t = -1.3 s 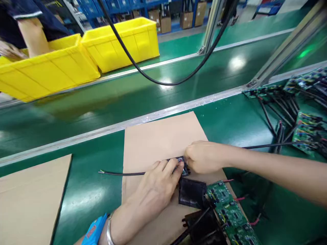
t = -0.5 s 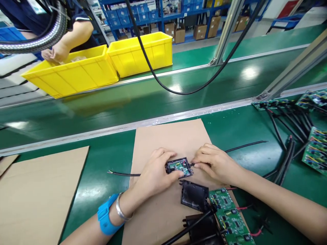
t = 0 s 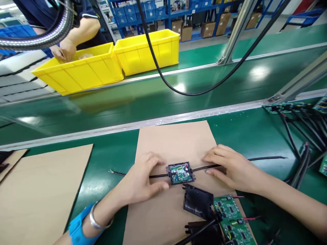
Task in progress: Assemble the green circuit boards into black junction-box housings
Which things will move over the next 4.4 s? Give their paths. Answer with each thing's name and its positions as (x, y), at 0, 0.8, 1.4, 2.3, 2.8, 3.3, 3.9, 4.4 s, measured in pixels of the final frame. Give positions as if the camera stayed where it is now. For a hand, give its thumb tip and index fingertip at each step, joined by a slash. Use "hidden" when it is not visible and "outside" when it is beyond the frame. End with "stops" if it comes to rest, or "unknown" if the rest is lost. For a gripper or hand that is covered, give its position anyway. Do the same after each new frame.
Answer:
black housing with wired circuit board: (180, 173) (133, 112) stops
black junction-box housing: (198, 201) (198, 199) (196, 202) (195, 205) (190, 193) (192, 195) (188, 190) (186, 191)
green circuit board with cables: (226, 207) (227, 207) (219, 207) (189, 191) stops
left hand: (168, 182)/(168, 168) (219, 224)/(210, 188) (212, 223)/(217, 206) (190, 195)/(191, 193) (187, 209)/(189, 181) (185, 207)/(187, 183) (171, 193)/(174, 192) (175, 191)/(182, 195)
right hand: (209, 171)/(204, 166) (240, 206)/(242, 206) (230, 217)/(227, 212) (205, 197)/(199, 197) (195, 185)/(197, 189) (194, 186)/(198, 192) (192, 192)/(195, 194) (191, 192)/(192, 193)

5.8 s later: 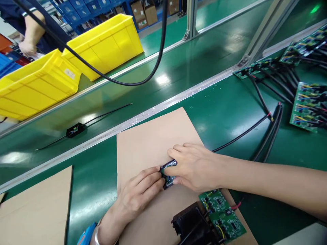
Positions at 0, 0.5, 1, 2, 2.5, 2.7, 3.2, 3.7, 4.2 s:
black junction-box housing: (170, 174) (172, 175) (167, 173) (169, 172) (163, 171) (147, 125) (52, 136) stops
green circuit board with cables: (170, 174) (172, 174) (167, 172) (168, 171) (163, 171) (147, 125) (52, 136) stops
black junction-box housing: (191, 225) (191, 225) (191, 225) (191, 225) (191, 225) (191, 225) (189, 220) (187, 210) (190, 205)
green circuit board with cables: (215, 203) (215, 203) (215, 203) (215, 203) (215, 203) (215, 203) (215, 203) (214, 198) (202, 181)
left hand: (157, 186)/(166, 182) (160, 188)/(169, 181) (168, 187)/(176, 180) (165, 191)/(179, 177) (152, 185)/(154, 161) (127, 175)/(111, 151) (177, 226)/(171, 187) (186, 232)/(190, 204) (203, 215)/(199, 200)
right hand: (174, 182)/(172, 175) (181, 179)/(166, 165) (191, 160)/(191, 168) (190, 162)/(184, 161) (190, 154)/(186, 157) (168, 108)/(167, 113) (173, 118)/(180, 120) (212, 190)/(211, 188) (206, 185)/(207, 178)

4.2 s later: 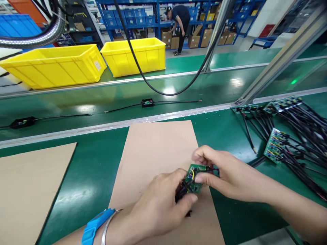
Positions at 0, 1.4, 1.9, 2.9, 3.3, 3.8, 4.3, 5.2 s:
black junction-box housing: (182, 194) (174, 179) (175, 180) (172, 180) (172, 180) (173, 179) (168, 181) (175, 176)
green circuit board with cables: (196, 177) (173, 160) (169, 170) (171, 179) (171, 180) (171, 179) (167, 180) (175, 175)
left hand: (194, 197)/(192, 188) (168, 174)/(161, 155) (167, 171)/(161, 172) (167, 192)/(169, 173) (159, 190)/(166, 174) (158, 182)/(160, 190) (156, 185)/(160, 195) (165, 186)/(170, 180)
right hand: (200, 176)/(202, 170) (184, 169)/(194, 175) (185, 164)/(187, 168) (177, 179)/(177, 179) (173, 176)/(175, 179) (173, 175)/(175, 178) (172, 194)/(179, 198) (185, 176)/(177, 175)

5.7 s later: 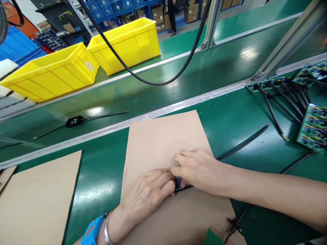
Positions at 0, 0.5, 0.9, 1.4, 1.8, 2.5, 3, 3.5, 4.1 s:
green circuit board with cables: (179, 182) (178, 179) (181, 180) (178, 179) (186, 179) (184, 178) (184, 174) (181, 176) (184, 179)
left hand: (172, 187)/(171, 194) (176, 196)/(176, 186) (178, 193)/(171, 184) (175, 192)/(169, 174) (178, 198)/(183, 183) (175, 192)/(185, 186) (177, 197)/(187, 188) (178, 194)/(189, 182) (177, 195)/(183, 175)
right hand: (179, 176)/(180, 176) (183, 181)/(180, 174) (181, 182)/(179, 174) (179, 184)/(177, 173) (198, 178)/(183, 166) (209, 175)/(203, 183) (205, 178)/(203, 181) (201, 180)/(195, 178) (202, 176)/(193, 173)

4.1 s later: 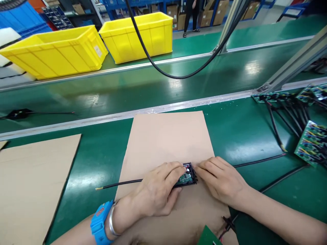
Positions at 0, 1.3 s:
left hand: (177, 189)/(186, 171) (180, 190)/(192, 179)

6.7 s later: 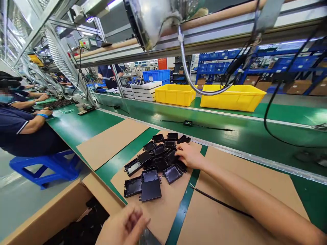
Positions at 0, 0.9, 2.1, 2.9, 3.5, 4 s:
green circuit board with cables: hidden (300, 242) (288, 232) (261, 234) (255, 230) (255, 229)
black junction-box housing: hidden (245, 188) (283, 234) (264, 236) (256, 231) (258, 231)
black junction-box housing: hidden (236, 161) (258, 204) stops
right hand: (180, 158)/(175, 156) (258, 200)/(255, 203) outside/(295, 239) (275, 237)/(269, 236) (265, 233)/(265, 235) (259, 230)/(267, 241)

